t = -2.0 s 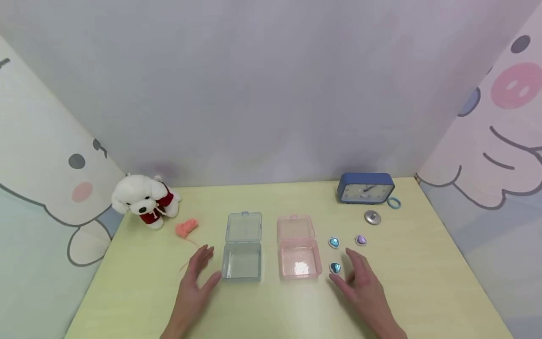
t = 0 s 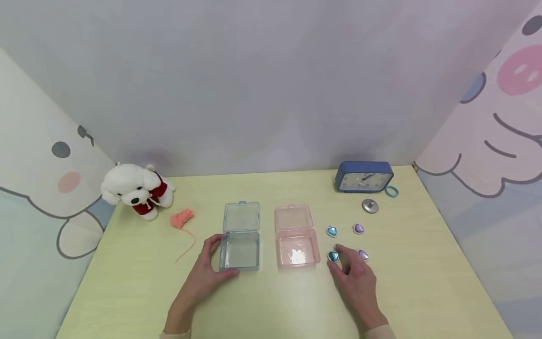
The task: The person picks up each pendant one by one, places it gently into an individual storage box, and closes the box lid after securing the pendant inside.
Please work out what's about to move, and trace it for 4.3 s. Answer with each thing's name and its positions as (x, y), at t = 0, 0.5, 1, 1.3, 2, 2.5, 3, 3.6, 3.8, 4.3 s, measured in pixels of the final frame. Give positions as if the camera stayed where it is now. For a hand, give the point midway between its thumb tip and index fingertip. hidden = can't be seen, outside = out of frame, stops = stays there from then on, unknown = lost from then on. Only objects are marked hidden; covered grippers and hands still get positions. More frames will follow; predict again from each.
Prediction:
blue heart pendant: (333, 255) (334, 256) (336, 250) (334, 243) (300, 232) (269, 231) (241, 238) (232, 243) stops
right hand: (335, 259) (335, 259) (339, 253) (336, 247) (300, 235) (268, 235) (238, 242) (229, 246) stops

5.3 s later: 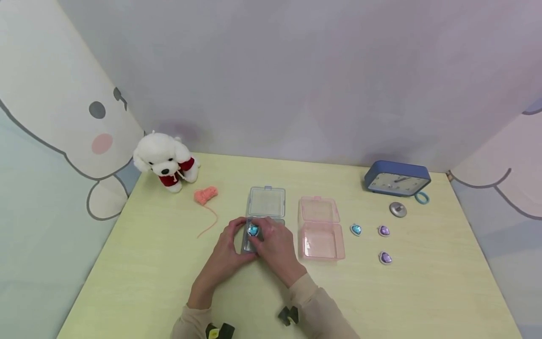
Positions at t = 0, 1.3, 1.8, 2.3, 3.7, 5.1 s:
right hand: (250, 233) (285, 221) (324, 222) (355, 224) (360, 229) (358, 227)

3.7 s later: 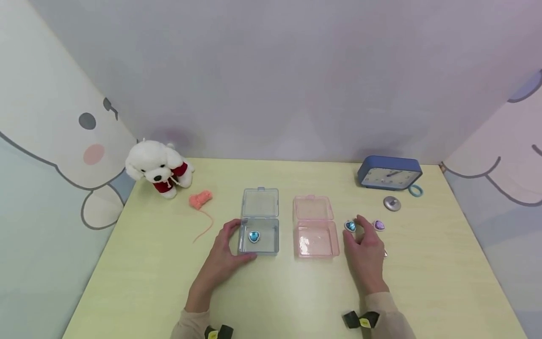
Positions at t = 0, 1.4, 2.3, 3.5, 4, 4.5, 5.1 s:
blue heart pendant: (350, 226) (348, 223) (294, 220) (267, 229) (267, 231) (266, 231) hidden
right hand: (355, 226) (352, 224) (295, 222) (265, 230) stops

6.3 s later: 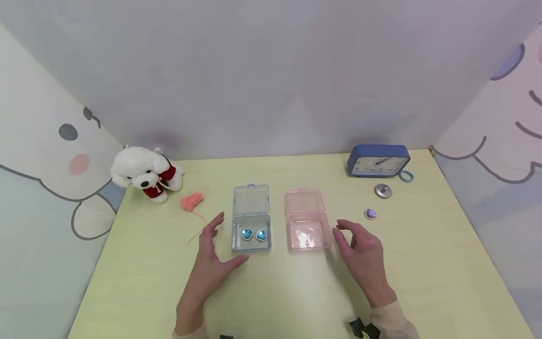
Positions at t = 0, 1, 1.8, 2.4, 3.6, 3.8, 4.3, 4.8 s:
purple heart pendant: (373, 241) (373, 241) (373, 241) (373, 241) (361, 234) (361, 234) (358, 231) (346, 223)
left hand: (234, 238) (312, 239) (301, 238) (301, 238) (301, 234) stops
right hand: (339, 231) (351, 235) (383, 242) (383, 244) (364, 235) (364, 235) (361, 233) (348, 225)

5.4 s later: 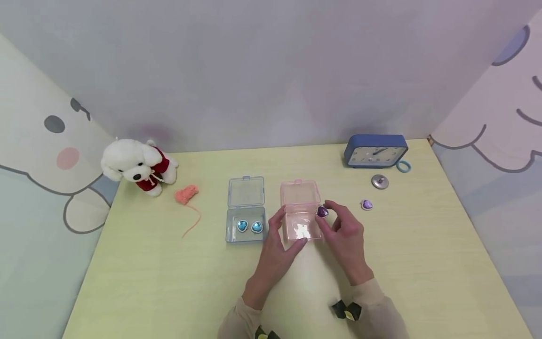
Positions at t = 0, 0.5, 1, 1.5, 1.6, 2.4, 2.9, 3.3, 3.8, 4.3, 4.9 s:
purple heart pendant: (322, 211) (301, 212) (294, 217) (293, 218) (294, 219) (292, 223) stops
right hand: (323, 213) (301, 214) (292, 218) (292, 219) (291, 219) (292, 220) (312, 211) (351, 206) (374, 205) (374, 205) (369, 204)

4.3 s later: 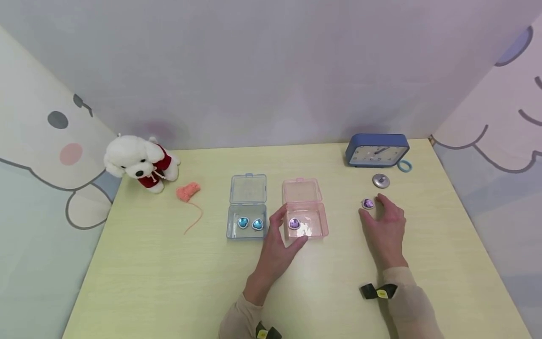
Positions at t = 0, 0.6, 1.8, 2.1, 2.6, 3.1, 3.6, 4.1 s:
purple heart pendant: (368, 203) (366, 203) (335, 205) (327, 208) (315, 213) (311, 216) (310, 217) (309, 220)
right hand: (374, 204) (370, 203) (340, 208) (331, 210) (316, 216) (312, 218) stops

